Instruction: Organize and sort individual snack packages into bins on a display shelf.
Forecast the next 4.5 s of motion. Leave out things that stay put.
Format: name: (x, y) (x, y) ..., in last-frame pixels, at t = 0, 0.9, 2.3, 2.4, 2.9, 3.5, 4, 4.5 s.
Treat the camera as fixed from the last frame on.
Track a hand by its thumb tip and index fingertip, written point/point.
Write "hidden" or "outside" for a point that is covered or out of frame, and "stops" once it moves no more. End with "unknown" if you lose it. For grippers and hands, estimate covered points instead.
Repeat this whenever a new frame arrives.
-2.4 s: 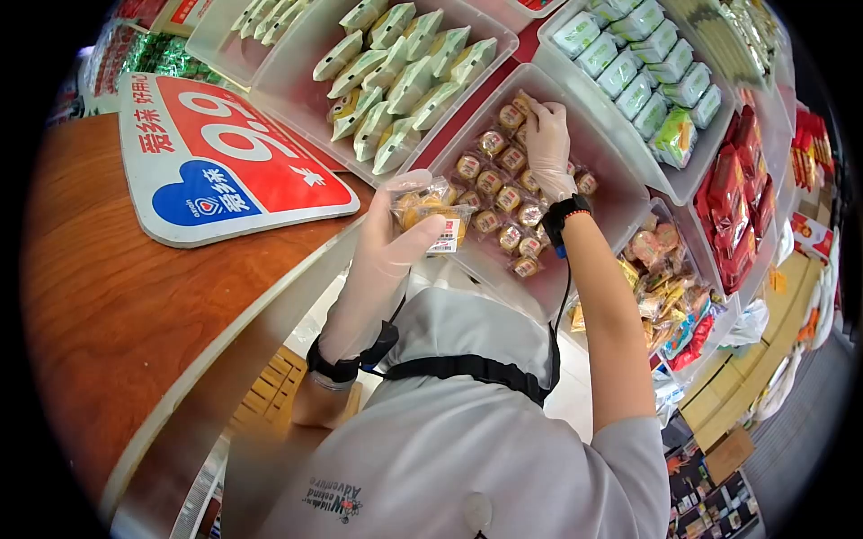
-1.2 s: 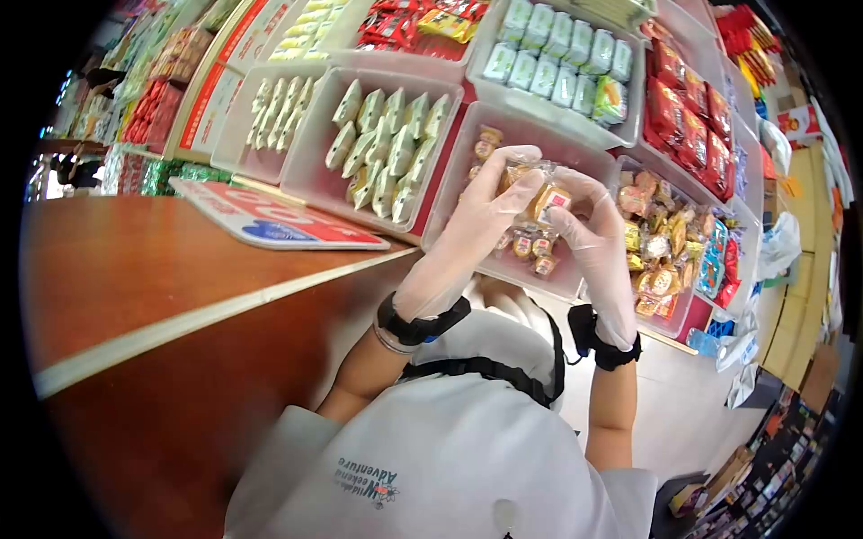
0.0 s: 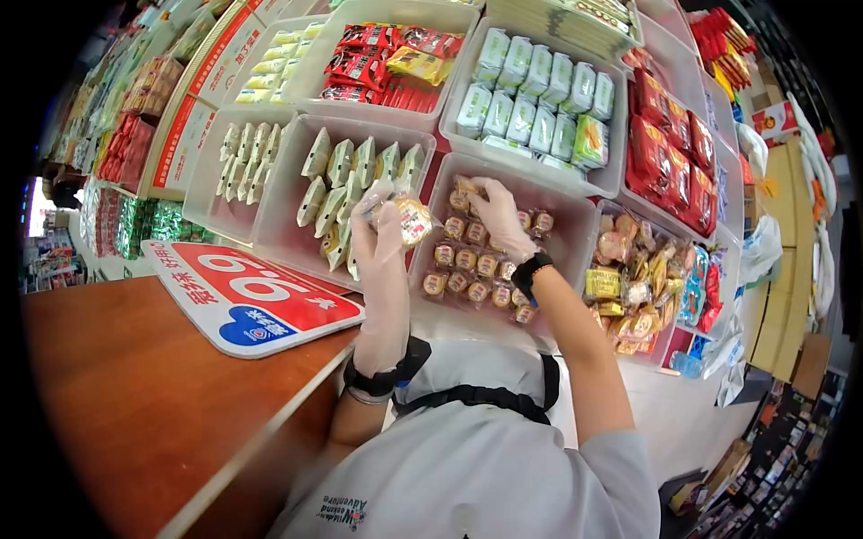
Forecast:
small wrapped golden cake: (411, 220) (414, 218) (398, 218) (399, 219) (400, 219) (407, 222) (485, 258) (481, 249)
left hand: (384, 202)/(383, 186) (391, 201)/(394, 185) (381, 204)/(395, 193) (381, 203)/(395, 193) (382, 203)/(396, 193) (385, 208)/(397, 193) (493, 249)/(497, 237) (491, 248)/(495, 230)
right hand: (469, 192)/(474, 178) (469, 191)/(480, 175) (462, 209)/(469, 202) (460, 208)/(468, 202) (460, 206)/(470, 204) (466, 211)/(475, 211) (523, 228)/(496, 224) (664, 269)/(664, 259)

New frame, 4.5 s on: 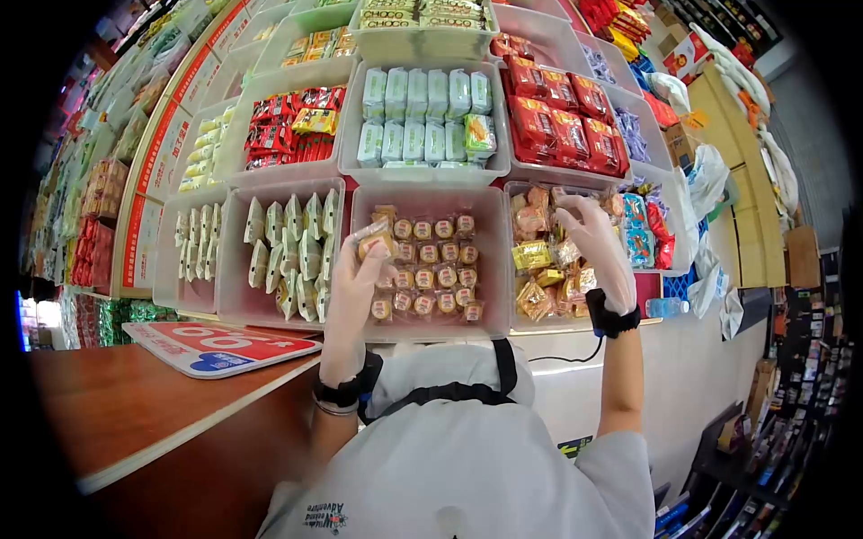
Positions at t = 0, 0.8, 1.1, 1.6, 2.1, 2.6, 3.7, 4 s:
small wrapped golden cake: (375, 245) (379, 255) (378, 254) (380, 254) (379, 257) (388, 261) (337, 251) (329, 249)
small wrapped golden cake: hidden hidden hidden hidden (608, 250) (529, 212) (414, 199) (378, 236)
left hand: (380, 241)/(385, 228) (375, 242)/(388, 238) (369, 242)/(382, 237) (373, 242)/(383, 238) (372, 243)/(383, 238) (394, 246)/(382, 213) (326, 239)/(331, 228) (316, 239)/(318, 228)
right hand: (564, 210)/(564, 204) (617, 215)/(621, 210) (614, 231)/(620, 223) (597, 244)/(611, 237) (608, 242)/(614, 246) (527, 220)/(524, 187) (406, 213)/(404, 193) (385, 246)/(385, 234)

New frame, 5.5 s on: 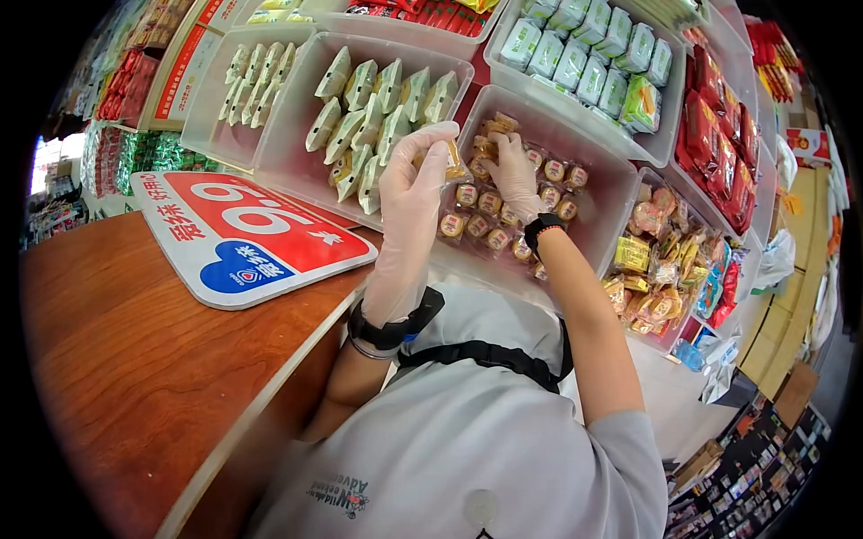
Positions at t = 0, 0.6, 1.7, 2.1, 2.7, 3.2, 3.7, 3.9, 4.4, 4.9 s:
right hand: (486, 158)/(493, 136) (488, 151)/(510, 127) (478, 178)/(489, 171) (479, 184)/(486, 171) (480, 177)/(479, 172) (484, 165)/(486, 155) (482, 162)/(493, 155) (485, 158)/(494, 151) (486, 158)/(496, 146) (490, 161)/(498, 145)

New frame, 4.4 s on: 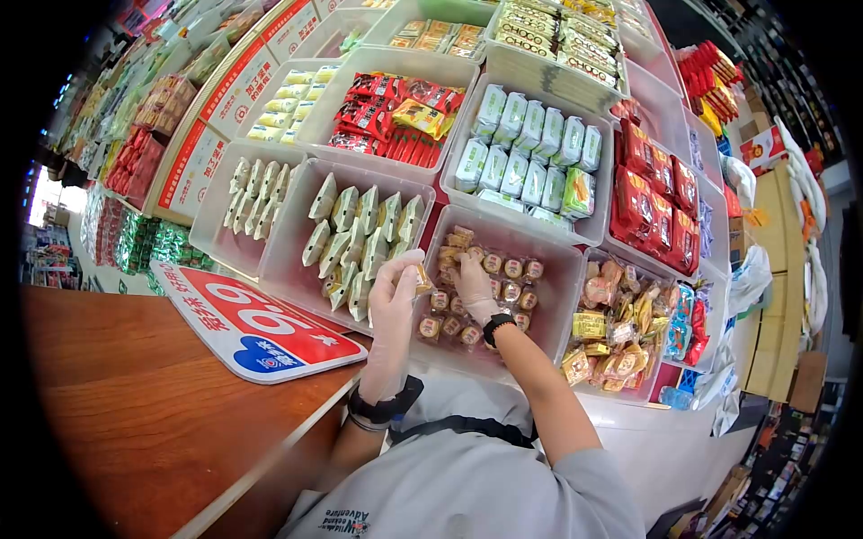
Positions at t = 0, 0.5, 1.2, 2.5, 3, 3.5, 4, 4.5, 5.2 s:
small wrapped golden cake: (421, 278) (424, 280) (423, 280) (432, 288) (462, 317) (478, 318) (502, 339) (491, 325) (481, 321)
small wrapped golden cake: hidden hidden hidden hidden (629, 274) (663, 294) (522, 343) (502, 320) (492, 316)
left hand: (410, 264)/(416, 252) (411, 266)/(419, 256) (411, 264)/(419, 255) (459, 288)/(445, 255) (462, 302)/(485, 273) (481, 292)/(489, 272) (519, 340)/(522, 309) (504, 321)/(502, 276) (492, 315)/(494, 289)
right hand: (452, 266)/(459, 255) (456, 268)/(461, 254) (454, 271)/(461, 253) (677, 313)/(676, 307) (626, 266)/(634, 267) (655, 291)/(662, 277) (532, 345)/(525, 324) (673, 359)/(669, 356) (663, 345)/(662, 352)

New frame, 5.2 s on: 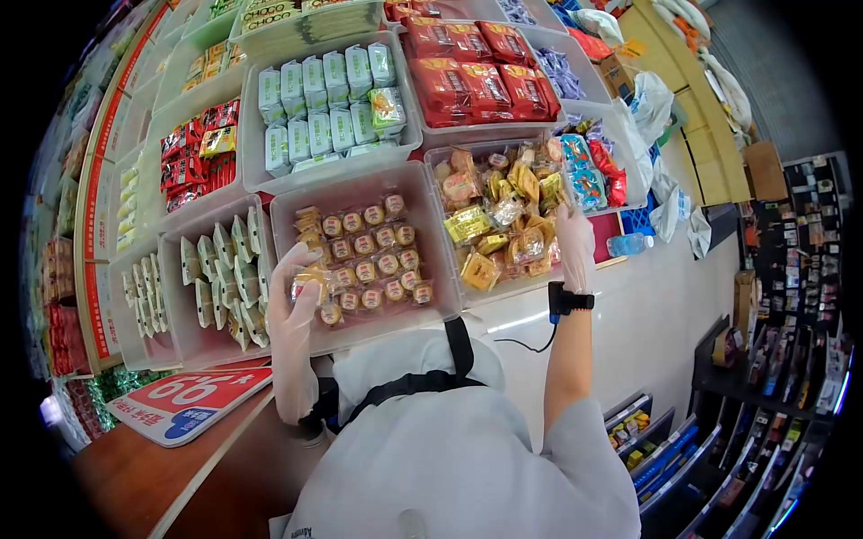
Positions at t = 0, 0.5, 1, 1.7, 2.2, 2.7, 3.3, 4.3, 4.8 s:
small wrapped golden cake: (309, 290) (314, 289) (313, 288) (310, 288) (307, 288) (260, 283) (263, 284) (274, 281) (267, 283)
small wrapped golden cake: (317, 279) (323, 280) (321, 279) (317, 278) (314, 278) (263, 274) (268, 274) (278, 270) (270, 273)
round biscuit in clear wrapper: hidden (549, 229) (550, 232) (571, 237) (539, 157) hidden hidden hidden hidden
small wrapped golden cake: hidden hidden hidden hidden hidden hidden (493, 164) (442, 166) (289, 266)
right hand: (562, 202)/(568, 208) (531, 228)/(539, 218) (540, 241)/(553, 233) (571, 237)/(570, 227) (537, 162)/(538, 154) (486, 158)/(495, 147) (483, 154)/(495, 149) (460, 144)/(450, 136) (287, 262)/(280, 239)

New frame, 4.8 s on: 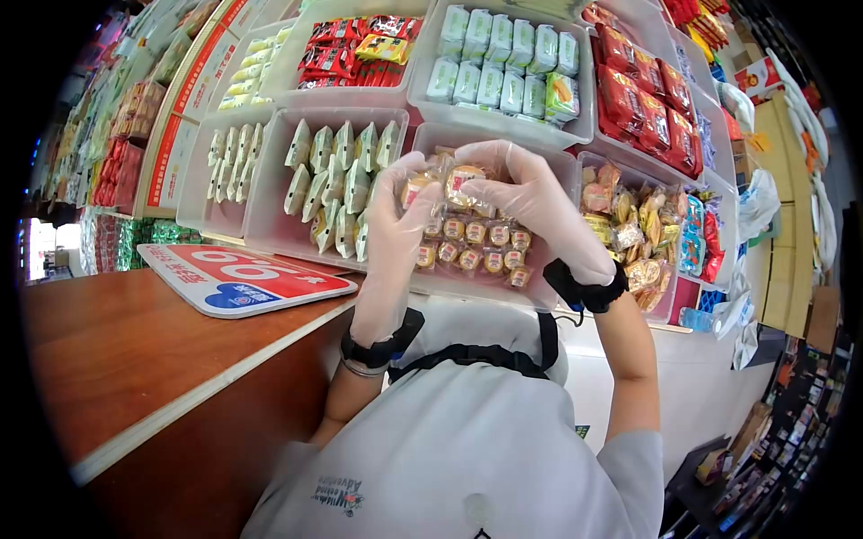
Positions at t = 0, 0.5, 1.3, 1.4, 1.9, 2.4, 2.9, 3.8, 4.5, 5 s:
small wrapped golden cake: (419, 193) (370, 182) (369, 182) (371, 181) (385, 182) (366, 188) (363, 186) (444, 201) (432, 202) (436, 214)
small wrapped golden cake: (429, 185) (385, 184) (386, 184) (388, 183) (407, 183) (437, 138) (432, 204) hidden hidden hidden
small wrapped golden cake: (465, 186) (441, 199) (436, 191) stops
left hand: (434, 182)/(419, 160) (375, 169)/(367, 158) (383, 172)/(372, 159) (384, 170)/(373, 158) (390, 171)/(381, 154) (366, 174)/(361, 158) (360, 175)/(355, 159) (431, 179)/(444, 169) (389, 178)/(389, 165) (394, 181)/(401, 167)
right hand: (467, 181)/(462, 157) (438, 199)/(444, 189) (431, 199)/(444, 196) (435, 197)/(447, 196) (424, 161)/(423, 150) (433, 150)/(441, 136) (432, 211)/(437, 203) (451, 192)/(443, 171) (438, 208)/(432, 195) (429, 213)/(432, 212)

